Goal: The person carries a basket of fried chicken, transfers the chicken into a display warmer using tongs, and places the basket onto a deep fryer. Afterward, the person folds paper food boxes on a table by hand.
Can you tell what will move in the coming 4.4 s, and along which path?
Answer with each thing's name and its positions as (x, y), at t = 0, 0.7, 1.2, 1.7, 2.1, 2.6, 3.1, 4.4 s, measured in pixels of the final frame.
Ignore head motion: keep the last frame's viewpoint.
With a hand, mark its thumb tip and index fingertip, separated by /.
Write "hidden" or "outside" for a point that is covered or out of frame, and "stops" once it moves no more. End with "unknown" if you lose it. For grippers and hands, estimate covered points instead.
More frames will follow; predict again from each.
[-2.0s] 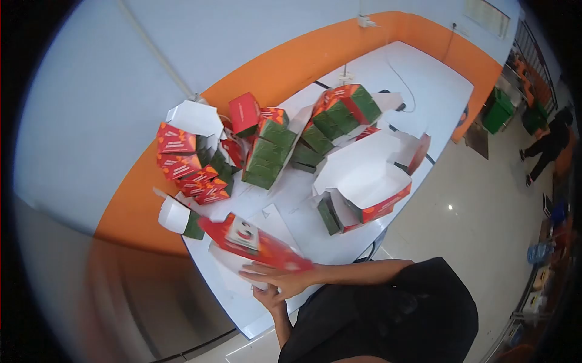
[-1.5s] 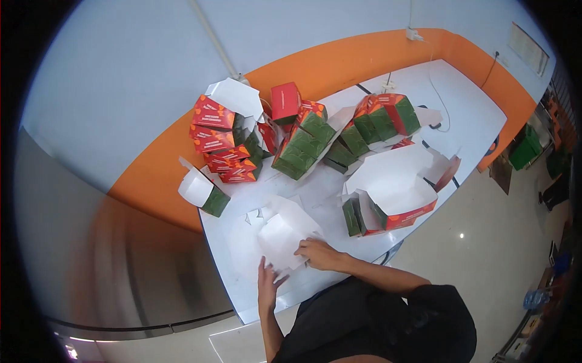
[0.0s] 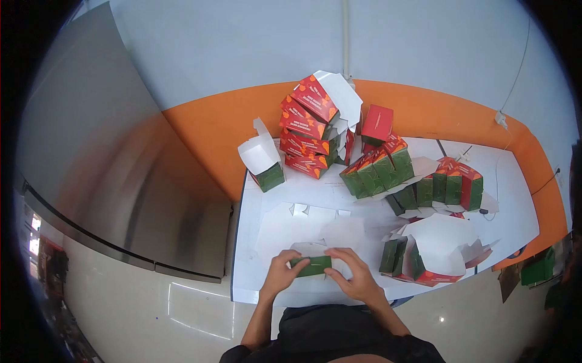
red and green paper food box: (312, 255) (321, 260) (267, 194) (263, 157) stops
red and green paper food box: (291, 229) (291, 229) (291, 229) (291, 229) (291, 229) (319, 241) (322, 247) (354, 260)
left hand: (307, 262)/(302, 261) (318, 271)/(318, 269) (270, 213)/(267, 213) (265, 170)/(250, 151) (281, 255)/(259, 238) (277, 265)/(266, 250) (321, 281)/(320, 277) (329, 262)/(327, 260)
right hand: (329, 270)/(331, 252) (327, 265)/(325, 254) (342, 261)/(342, 241) (352, 283)/(365, 259) (329, 278)/(345, 255) (354, 277)/(353, 274) (352, 274)/(351, 273) (339, 268)/(336, 258)

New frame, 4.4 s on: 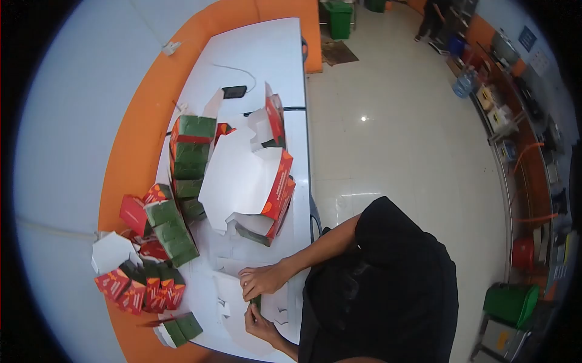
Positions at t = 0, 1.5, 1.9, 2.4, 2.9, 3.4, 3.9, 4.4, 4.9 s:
red and green paper food box: (242, 295) (231, 349) (198, 351) (217, 312) (232, 287) (240, 292) (242, 297) (230, 322) (245, 317)
left hand: (252, 305)/(252, 304) (256, 320)/(248, 318) (258, 323)/(224, 347) (256, 308)/(250, 304) (241, 335)/(235, 330) (246, 324)/(242, 322) (259, 319)/(252, 320) (249, 341)/(259, 340) (255, 329)/(257, 329)
right hand: (259, 296)/(247, 300) (255, 306)/(251, 307) (236, 321)/(222, 317) (280, 327)/(246, 331) (267, 293)/(261, 294) (256, 301)/(254, 302) (260, 309)/(260, 307) (235, 309)/(228, 308) (246, 317)/(232, 316)

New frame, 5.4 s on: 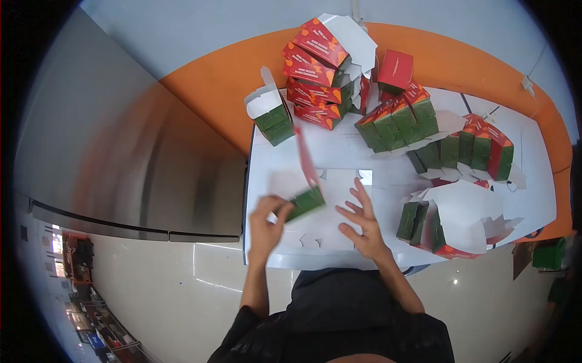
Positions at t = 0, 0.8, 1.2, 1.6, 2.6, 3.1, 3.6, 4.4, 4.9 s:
red and green paper food box: (296, 191) (266, 103) stops
red and green paper food box: (323, 218) (323, 218) (329, 206) (323, 207) (307, 215) (297, 215) (302, 211) (351, 224) (323, 205)
left hand: (290, 207)/(287, 204) (263, 109)/(254, 98) (334, 253)/(339, 233) (323, 224)/(323, 223) (337, 230)/(338, 226) (306, 235)/(306, 222) (318, 227)/(313, 219) (329, 235)/(320, 213) (319, 238)/(317, 221)
right hand: (339, 225)/(335, 210) (364, 242)/(375, 218) (366, 242)/(364, 235) (362, 235)/(358, 227) (351, 227)/(345, 220) (350, 223)/(348, 218) (342, 234)/(340, 226) (366, 220)/(362, 194) (344, 241)/(331, 227)

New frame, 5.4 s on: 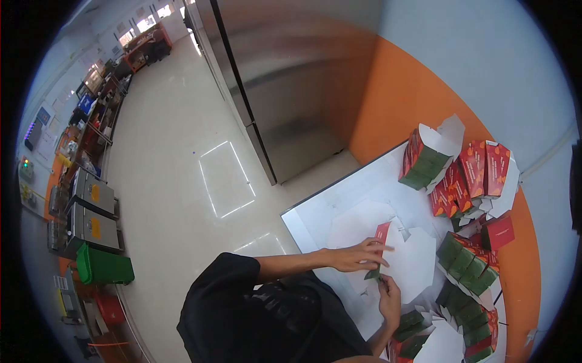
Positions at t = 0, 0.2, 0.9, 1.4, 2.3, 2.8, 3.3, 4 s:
red and green paper food box: (400, 259) (399, 262) (399, 258) (402, 270) (432, 208) (439, 139) stops
red and green paper food box: (355, 231) (355, 231) (355, 231) (355, 231) (355, 231) (355, 231) (377, 257) (383, 257)
left hand: (375, 268)/(388, 264) (377, 278)/(387, 276) (376, 269)/(376, 264) (381, 275)/(379, 271) (415, 219)/(418, 217) (436, 154)/(430, 151) (361, 281)/(383, 272) (374, 274)/(374, 274)
right hand: (382, 284)/(380, 276) (385, 282)/(384, 277) (406, 284)/(412, 275) (404, 282)/(413, 273) (415, 294)/(421, 285) (370, 303)/(394, 297) (372, 310)/(376, 302) (389, 300)/(391, 298)

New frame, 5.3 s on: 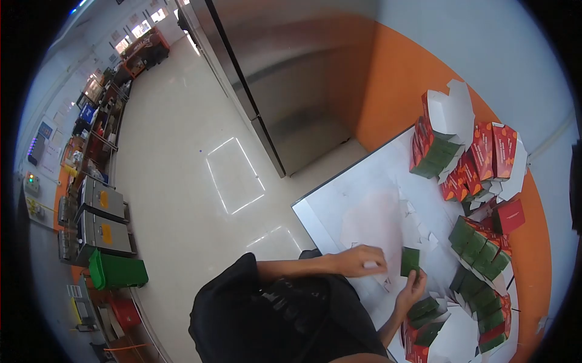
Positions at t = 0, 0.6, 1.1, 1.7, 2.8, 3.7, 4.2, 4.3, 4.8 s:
red and green paper food box: (391, 240) (416, 232) (423, 245) (425, 272) (411, 254) (406, 250) (403, 251) (411, 242) (445, 109)
left hand: (380, 271)/(384, 271) (404, 252)/(417, 242) (399, 266)/(408, 261) (396, 264)/(401, 253) (397, 249)/(401, 246) (393, 264)/(393, 260) (398, 268)/(403, 264) (404, 256)/(410, 252) (448, 134)/(446, 128)
right hand: (413, 272)/(415, 270) (403, 272)/(408, 265) (403, 272)/(406, 266) (414, 279)/(437, 261) (400, 270)/(401, 264) (409, 271)/(421, 261) (399, 278)/(406, 266) (410, 280)/(420, 267) (386, 294)/(413, 286)

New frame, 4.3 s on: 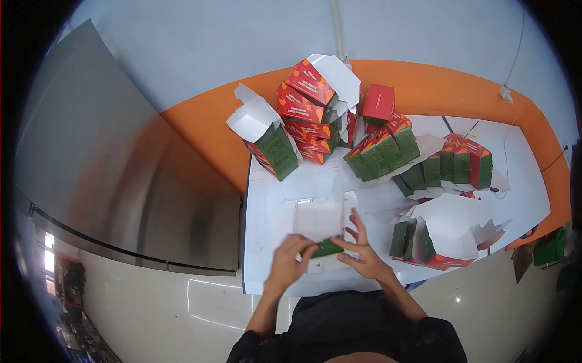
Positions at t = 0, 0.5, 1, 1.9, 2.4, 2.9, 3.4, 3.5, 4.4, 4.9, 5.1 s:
red and green paper food box: (320, 227) (251, 116) (255, 127) stops
red and green paper food box: (284, 227) (284, 227) (284, 227) (284, 227) (284, 227) (317, 233) (322, 236) (325, 234) (317, 231) (327, 229) (328, 229)
left hand: (313, 249)/(312, 244) (260, 134)/(257, 132) (299, 212)/(288, 185) (332, 270)/(332, 265) (330, 269)/(330, 265) (325, 253)/(325, 250) (318, 266)/(320, 260) (321, 258)/(323, 254) (321, 282)/(321, 274) (320, 253)/(322, 241) (321, 252)/(322, 244)
right hand: (339, 255)/(332, 242) (359, 268)/(368, 241) (363, 262)/(360, 256) (342, 258)/(343, 242) (338, 251)/(339, 232) (362, 265)/(355, 251) (357, 265)/(354, 258) (353, 261)/(350, 254) (344, 258)/(343, 252) (340, 257)/(339, 252) (340, 256)/(337, 251)

